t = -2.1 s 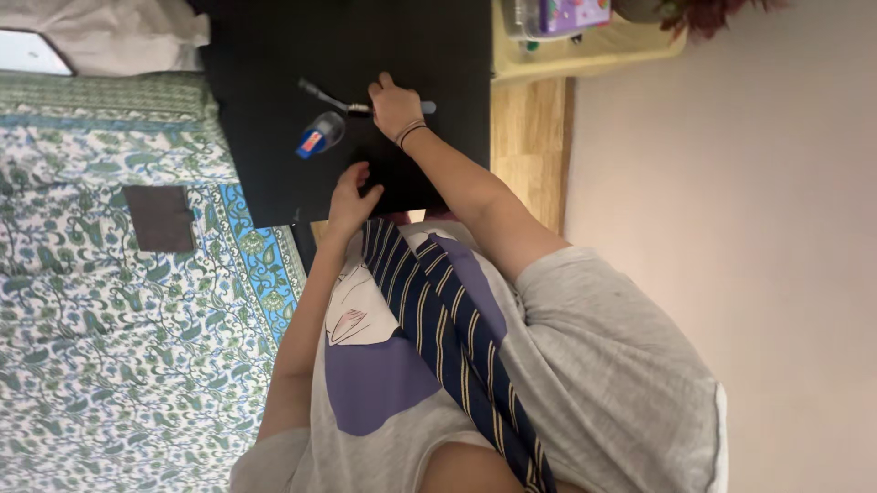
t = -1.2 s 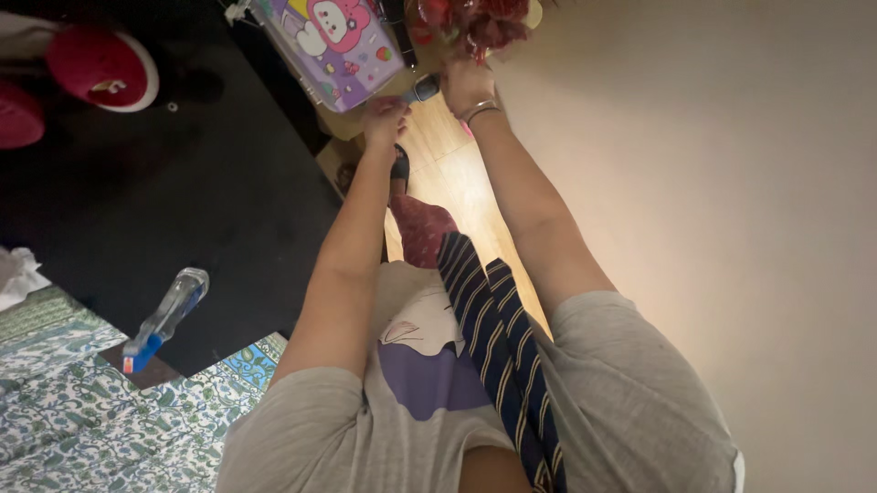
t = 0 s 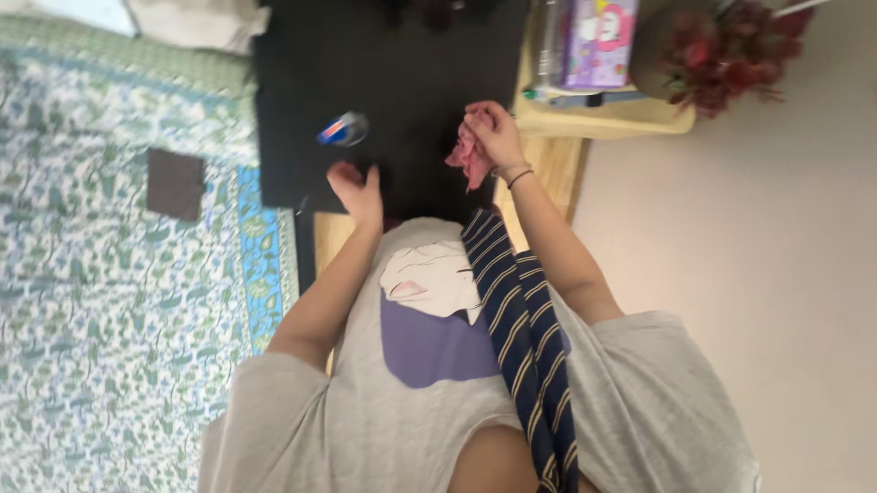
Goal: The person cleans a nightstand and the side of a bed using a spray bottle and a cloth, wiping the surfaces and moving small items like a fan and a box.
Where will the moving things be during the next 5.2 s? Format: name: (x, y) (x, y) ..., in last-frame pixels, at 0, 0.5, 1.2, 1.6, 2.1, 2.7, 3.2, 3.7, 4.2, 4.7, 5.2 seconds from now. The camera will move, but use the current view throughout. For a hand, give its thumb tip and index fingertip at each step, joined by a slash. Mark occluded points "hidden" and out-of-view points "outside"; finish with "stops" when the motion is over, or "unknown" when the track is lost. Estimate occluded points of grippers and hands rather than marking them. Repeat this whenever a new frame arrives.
clear spray bottle with blue nozzle: (344, 130) (347, 131) (369, 165) (395, 179) (397, 182) (403, 184) (381, 163) (381, 188) (356, 165) (325, 147) (374, 189)
pink cloth: (470, 155) (410, 140) (444, 109) (438, 131) (441, 136) (443, 161) (445, 158) (444, 156) (432, 141) (416, 118) (427, 157)
left hand: (375, 167)/(345, 160) (373, 133)/(362, 114) (395, 162)/(383, 157) (416, 175)/(401, 170) (421, 177)/(402, 171) (427, 187)/(413, 170) (412, 171)/(397, 156) (401, 157)/(395, 137) (374, 137)/(361, 125) (349, 124)/(339, 113) (384, 191)/(379, 170)
right hand: (468, 117)/(468, 111) (427, 134)/(431, 121) (474, 117)/(468, 107) (465, 128)/(448, 111) (485, 126)/(452, 111) (457, 140)/(455, 106) (473, 163)/(470, 132) (463, 168)/(465, 110) (481, 151)/(482, 120) (489, 142)/(484, 136) (473, 170)/(476, 162)

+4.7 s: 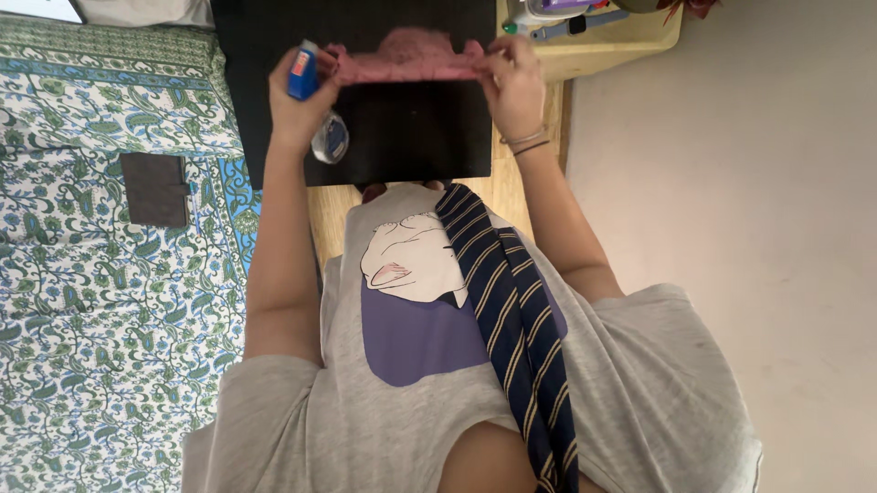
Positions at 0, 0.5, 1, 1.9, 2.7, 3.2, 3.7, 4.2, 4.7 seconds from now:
clear spray bottle with blue nozzle: (317, 107) (369, 156) (358, 170) (380, 155) (395, 154) (396, 156) (312, 149) (251, 152) (232, 170)
pink cloth: (407, 60) (418, 114) (392, 124) (403, 102) (414, 100) (409, 98) (485, 55) (448, 117) (351, 119)
left hand: (337, 79)/(324, 67) (380, 157)/(370, 136) (373, 165)/(359, 155) (400, 150)/(392, 136) (416, 149)/(407, 132) (416, 147)/(408, 134) (315, 132)/(301, 124) (259, 138)/(246, 133) (242, 161)/(234, 154)
right hand: (486, 76)/(481, 69) (467, 122)/(468, 113) (421, 129)/(428, 112) (433, 101)/(409, 94) (453, 89)/(421, 87) (449, 86)/(417, 88) (497, 76)/(500, 51) (434, 145)/(432, 113) (312, 130)/(316, 119)

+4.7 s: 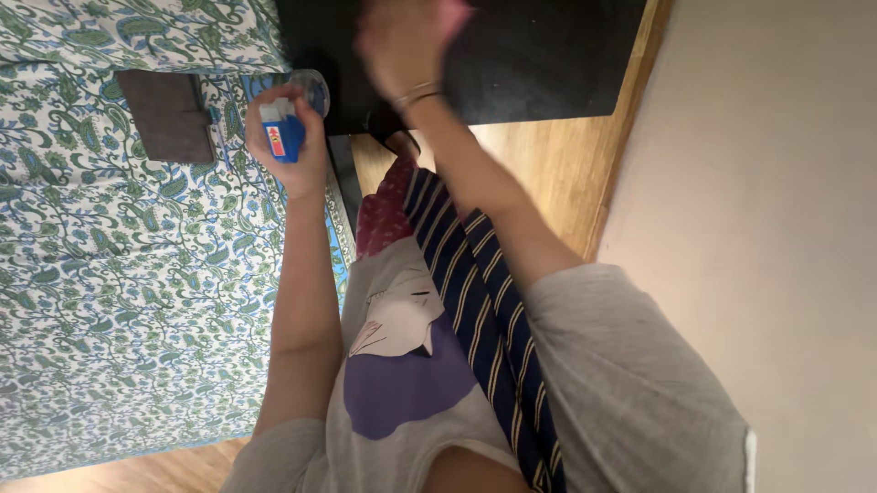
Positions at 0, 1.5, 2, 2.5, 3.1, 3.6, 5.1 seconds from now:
clear spray bottle with blue nozzle: (292, 116) (289, 52) (384, 6) outside outside outside outside
pink cloth: (425, 19) (615, 34) (586, 63) outside outside outside outside
left hand: (303, 101)/(292, 92) (313, 26)/(255, 23) (419, 16)/outside outside outside outside outside
right hand: (372, 37)/(376, 20) (544, 26)/outside (541, 87)/(562, 45) (496, 48)/outside outside outside outside

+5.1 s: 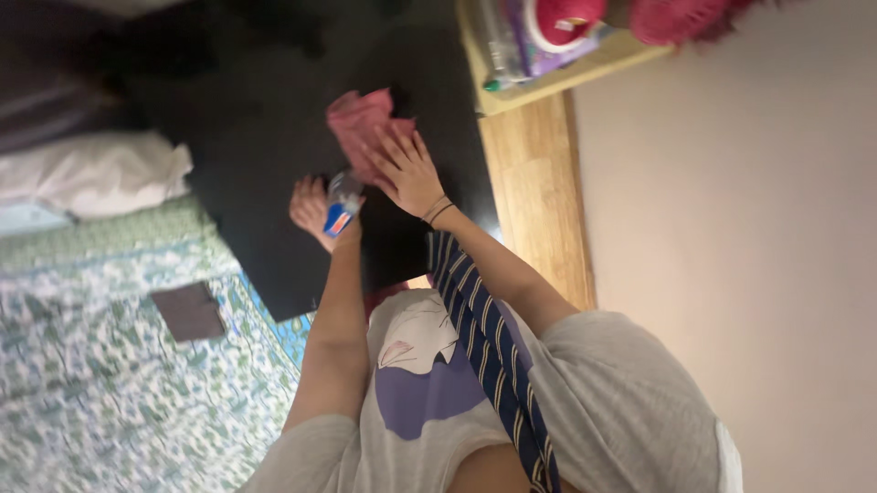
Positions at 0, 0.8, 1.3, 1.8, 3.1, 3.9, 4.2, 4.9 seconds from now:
clear spray bottle with blue nozzle: (343, 204) (261, 137) (262, 130) (262, 130) (252, 140) (242, 214) (243, 212) (221, 216)
pink cloth: (367, 131) (387, 2) (433, 41) (417, 11) (373, 16) (254, 25) (194, 74) (442, 51)
left hand: (364, 190)/(317, 179) (291, 123)/(233, 124) (291, 118)/(236, 119) (290, 120)/(234, 122) (280, 137)/(240, 141) (233, 211)/(215, 204) (238, 210)/(216, 202) (242, 210)/(206, 205)
right hand: (384, 171)/(378, 142) (378, 29)/outside (429, 80)/(424, 46) (374, 18)/(372, 12) (365, 57)/(358, 22) (221, 66)/(206, 41) (207, 109)/(170, 78) (407, 75)/(408, 45)

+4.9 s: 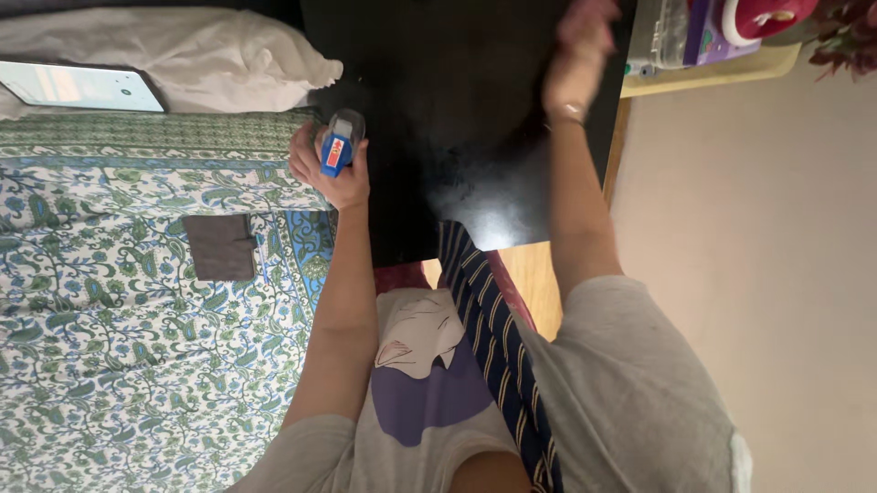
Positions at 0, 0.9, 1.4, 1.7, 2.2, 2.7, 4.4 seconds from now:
clear spray bottle with blue nozzle: (341, 141) (287, 200) (337, 205) (289, 205) (309, 213) (253, 244) (303, 257)
pink cloth: (586, 22) (351, 159) (581, 120) (376, 146) (567, 149) (456, 204) hidden
left hand: (369, 139)/(326, 126) (332, 190)/(290, 190) (366, 200)/(319, 188) (340, 198)/(303, 198) (351, 202)/(316, 206) (306, 224)/(291, 238) (341, 251)/(314, 246)
right hand: (545, 37)/(558, 6) (363, 175)/(336, 149) (552, 122)/(567, 103) (382, 177)/(371, 145) (553, 168)/(565, 142) (451, 235)/(451, 214) (595, 173)/(602, 172)

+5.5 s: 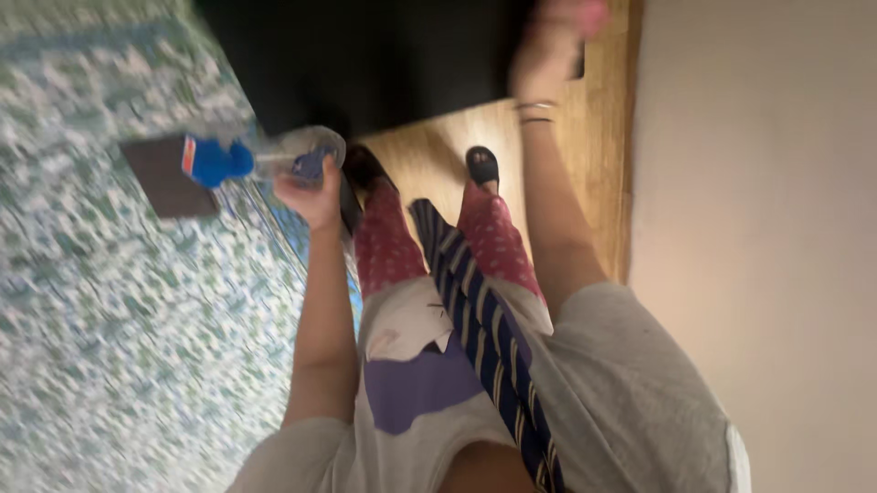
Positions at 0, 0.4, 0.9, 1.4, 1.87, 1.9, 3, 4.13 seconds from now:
clear spray bottle with blue nozzle: (267, 157) (384, 225) (416, 218) (411, 184) (416, 163) (414, 164) (417, 174) (413, 157)
pink cloth: (578, 19) (550, 35) (436, 166) (414, 147) (417, 120) (417, 121) (435, 116) (415, 51)
left hand: (327, 157)/(281, 167) (428, 214)/(400, 209) (440, 216)/(419, 204) (427, 181)/(414, 171) (433, 157)/(419, 155) (431, 157)/(417, 156) (434, 163)/(422, 162) (423, 152)/(418, 148)
right hand: (548, 24)/outside (501, 47)/(496, 28) (455, 152)/(437, 138) (426, 131)/(403, 135) (438, 110)/(417, 105) (439, 111)/(418, 106) (460, 107)/(441, 98) (397, 68)/(393, 58)

